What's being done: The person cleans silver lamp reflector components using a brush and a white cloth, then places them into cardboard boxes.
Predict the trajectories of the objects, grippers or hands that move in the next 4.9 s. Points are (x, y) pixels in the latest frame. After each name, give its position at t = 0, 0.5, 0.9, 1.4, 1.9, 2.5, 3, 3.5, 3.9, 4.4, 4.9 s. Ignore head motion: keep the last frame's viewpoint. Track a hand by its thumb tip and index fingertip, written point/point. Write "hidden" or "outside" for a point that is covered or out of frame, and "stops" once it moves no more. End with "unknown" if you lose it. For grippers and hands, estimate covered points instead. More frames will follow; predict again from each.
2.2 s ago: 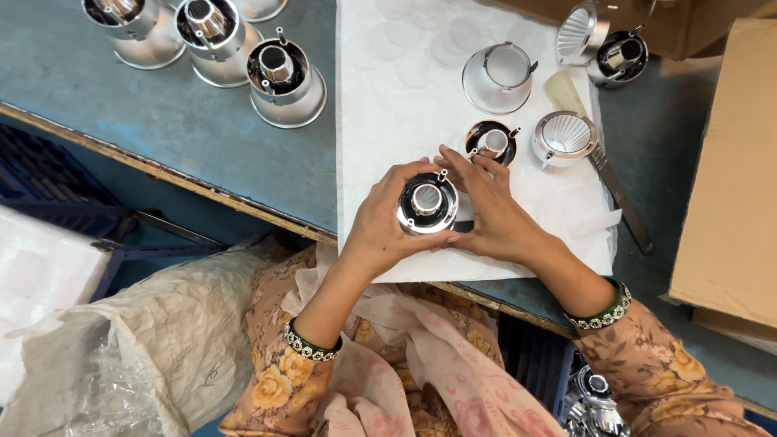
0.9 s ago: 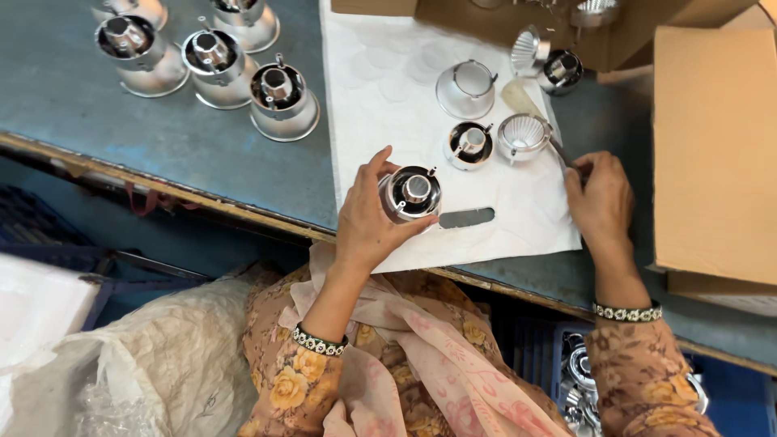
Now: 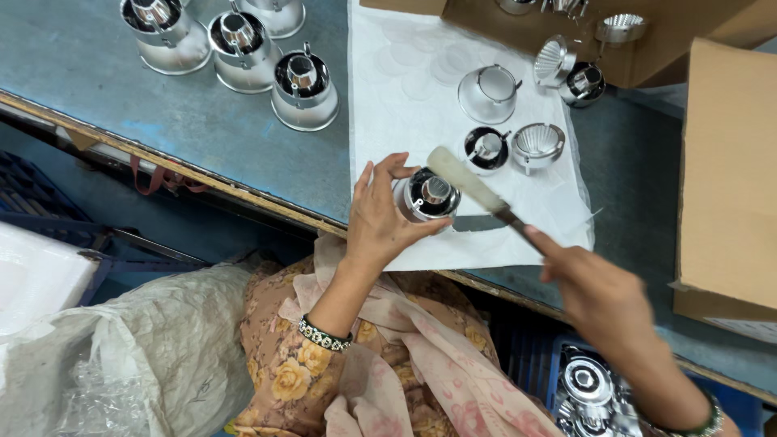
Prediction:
metal file with cream handle: (500, 210) (498, 208) (574, 208) (501, 206) (525, 195) (491, 212) (524, 164) (474, 177) (500, 194) (491, 217) (520, 197)
silver reflector with black insert: (429, 195) (431, 196) (431, 193) (433, 190) (432, 190) (430, 183) (429, 184) (429, 187) (452, 186) (444, 174) (439, 173)
left hand: (451, 226)/(402, 155) (452, 233)/(410, 158) (457, 230)/(414, 158) (455, 229)/(414, 159) (446, 231)/(412, 160) (445, 221)/(402, 136) (428, 216)/(392, 160) (426, 218)/(394, 167) (466, 237)/(437, 155) (472, 222)/(425, 156) (464, 216)/(422, 154)
right hand: (568, 271)/(548, 246) (525, 263)/(521, 224) (568, 261)/(571, 229) (563, 261)/(537, 227) (550, 249)/(549, 214) (523, 260)/(517, 227) (553, 227)/(542, 192) (518, 224)/(512, 190) (521, 257)/(522, 223) (510, 295)/(517, 252) (512, 278)/(525, 236)

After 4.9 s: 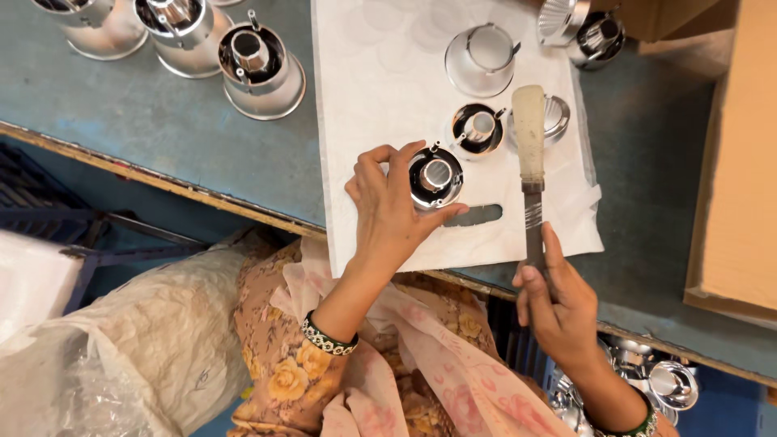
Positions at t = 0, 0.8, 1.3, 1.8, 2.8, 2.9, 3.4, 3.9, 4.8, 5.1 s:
metal file with cream handle: (532, 188) (490, 197) (514, 139) (506, 124) (570, 118) (567, 121) (564, 119) (567, 124) (552, 134) (514, 138)
silver reflector with black insert: (433, 178) (433, 194) (424, 145) outside (302, 21) stops
silver cone reflector housing: (481, 61) (481, 61) (481, 61) (481, 61) (491, 49) (482, 30) (438, 186) (429, 188) stops
black and chrome reflector insert: (477, 129) (477, 129) (477, 129) (477, 129) (477, 129) (477, 129) (477, 129) (466, 96) (416, 245) (416, 270)
left hand: (468, 211)/(416, 144) (447, 227)/(404, 133) (440, 178)/(413, 98) outside (500, 80)/outside (496, 65)/outside (469, 200)/(451, 110) (473, 135)/(484, 67) (440, 264)/(420, 179) (438, 289)/(436, 191)
right hand: (524, 274)/(538, 227) (539, 271)/(533, 230) (518, 205)/(521, 175) (515, 198)/(518, 167) (556, 179)/(549, 157) (556, 179)/(548, 157) (554, 177)/(546, 155) (555, 181)/(549, 159) (526, 200)/(532, 170) (504, 204)/(510, 176)

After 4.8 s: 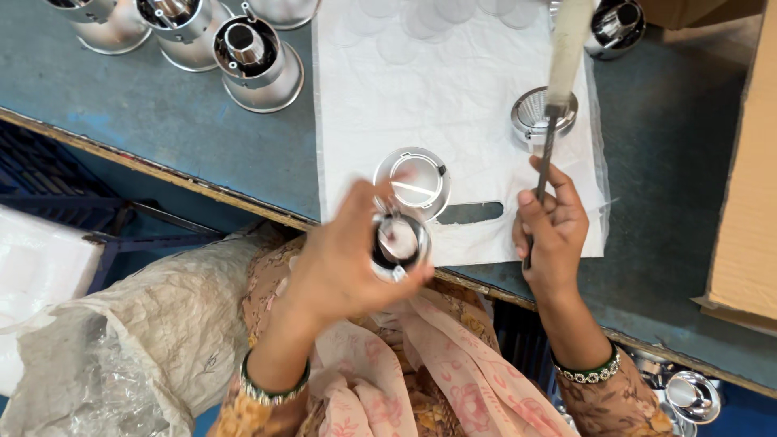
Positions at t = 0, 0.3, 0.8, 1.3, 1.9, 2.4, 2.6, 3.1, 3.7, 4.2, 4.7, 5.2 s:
metal file with cream handle: (551, 124) (511, 129) (508, 130) (506, 132) (503, 132) (500, 134) (495, 139) (518, 188) (561, 183) (593, 177) (524, 189) (506, 188)
silver cone reflector housing: (412, 183) (412, 183) (412, 183) (412, 183) (425, 175) (424, 174) (418, 180) (413, 196) (411, 200) (416, 197) (408, 222) (408, 222)
black and chrome reflector insert: (398, 243) (404, 268) (404, 267) (399, 210) (426, 170) (423, 170) (420, 175) (425, 189) (420, 190) (427, 187) (426, 195) (426, 195)
left hand: (423, 263)/(400, 175) (426, 287)/(424, 187) (430, 288)/(417, 200) (443, 259)/(404, 159) (466, 197)/(427, 132) (454, 196)/(424, 143) (460, 204)/(424, 139) (451, 230)/(406, 134) (453, 226)/(414, 142) (464, 220)/(422, 149) (422, 230)/(430, 132) (479, 222)/(446, 132)
right hand: (522, 194)/(531, 162) (499, 198)/(507, 169) (500, 197)/(507, 169) (499, 199)/(505, 169) (497, 199)/(504, 172) (498, 204)/(507, 175) (497, 206)/(504, 175) (566, 248)/(557, 219) (572, 258)/(574, 211) (562, 264)/(573, 213) (544, 264)/(541, 221) (531, 257)/(527, 219)

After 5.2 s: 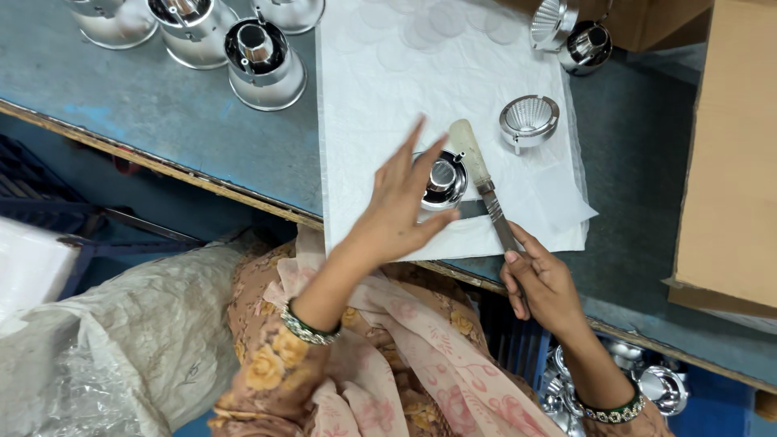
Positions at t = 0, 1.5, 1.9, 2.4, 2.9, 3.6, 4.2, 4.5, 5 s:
metal file with cream handle: (488, 194) (490, 193) (488, 197) (486, 200) (485, 214) (510, 159) (498, 157) (638, 133) (630, 136)
silver cone reflector housing: (437, 182) (419, 197) (424, 190) (431, 184) (429, 184) (289, 148) (261, 90) stops
black and chrome reflector insert: (441, 176) (426, 189) (429, 178) (435, 180) (434, 178) (275, 131) (249, 67) stops
left hand: (467, 218)/(439, 134) (440, 230)/(432, 142) (449, 218)/(415, 139) (463, 221)/(428, 147) (460, 218)/(425, 149) (317, 151)/(247, 102) (293, 109)/(196, 70) (243, 97)/(176, 84) outside
right hand: (510, 257)/(506, 224) (511, 256)/(509, 219) (508, 259)/(506, 222) (512, 269)/(513, 226) (507, 282)/(513, 240) (516, 228)/(519, 193) (508, 224)/(507, 191) (604, 201)/(633, 170) (500, 243)/(504, 217)

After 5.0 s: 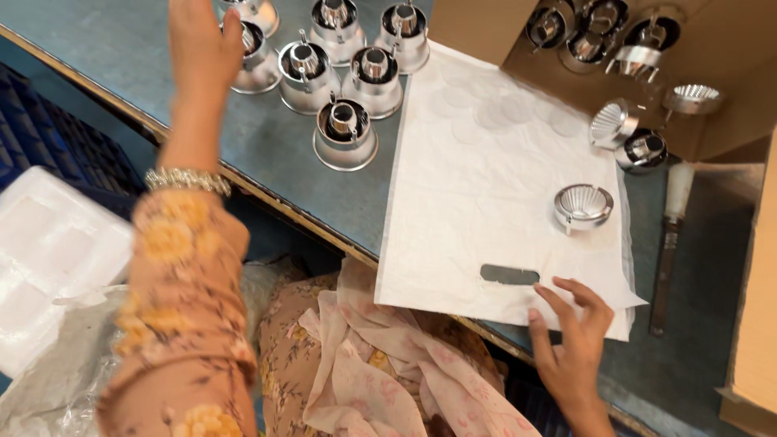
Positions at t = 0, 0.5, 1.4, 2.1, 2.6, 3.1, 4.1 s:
silver reflector with black insert: (403, 39) (403, 39) (403, 39) (403, 39) (403, 39) (403, 39) (460, 77)
silver cone reflector housing: (345, 137) (345, 137) (345, 137) (345, 137) (345, 137) (345, 137) (419, 104)
black and chrome reflector insert: (344, 120) (344, 120) (344, 120) (344, 120) (344, 120) (344, 120) (418, 82)
silver reflector with black insert: (373, 83) (373, 83) (373, 83) (373, 83) (373, 83) (347, 96) (403, 59)
silver reflector with black insert: (307, 78) (307, 78) (307, 78) (291, 63) (213, 293) (247, 310) (267, 343)
silver reflector with black insert: (253, 61) (253, 61) (245, 101) (264, 118) (223, 369) (250, 381) (280, 393)
silver reflector with black insert: (253, 15) outside hidden (214, 110) hidden hidden hidden
left hand: (231, 14)/outside (239, 20)/outside (250, 73)/(291, 39) (235, 84)/(271, 48) (188, 368)/(167, 326) (223, 376)/(219, 332) (251, 386)/(240, 349)
right hand: (533, 312)/(540, 287) (531, 301)/(537, 282) (528, 296)/(535, 277) (532, 266)/(536, 252) (360, 107)/(353, 33) (341, 128)/(319, 70) (429, 73)/(411, 38)

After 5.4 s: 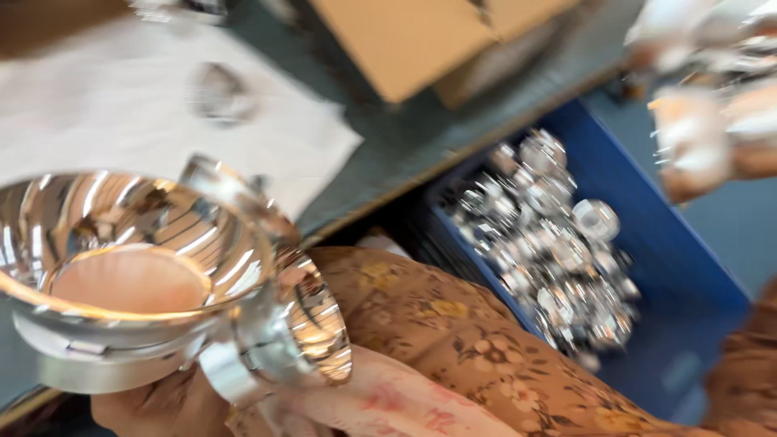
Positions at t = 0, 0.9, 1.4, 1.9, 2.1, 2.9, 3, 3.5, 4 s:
silver reflector with black insert: (134, 273) (571, 240) (563, 254) hidden hidden hidden hidden hidden hidden
silver reflector with black insert: (285, 334) (559, 303) (587, 305) hidden hidden hidden hidden hidden hidden
silver reflector with black insert: (23, 114) (23, 114) (23, 114) (23, 114) (23, 114) (48, 98) (36, 96) (468, 265) (621, 273)
left hand: (234, 324)/(139, 291) (512, 284)/(530, 247) (569, 306)/(570, 267) (488, 288)/(514, 251) (205, 143)/(201, 112) (65, 106)/outside (52, 97)/outside (481, 295)/(469, 264) (456, 304)/(450, 280)
right hand: (717, 92)/(692, 47) (660, 278)/(661, 271) (646, 240)/(637, 236) (602, 209)/(599, 207) (501, 208)/(500, 204) (456, 185)/(461, 188) (457, 186)/(463, 188) (494, 293)/(448, 224) (615, 284)/(625, 262)

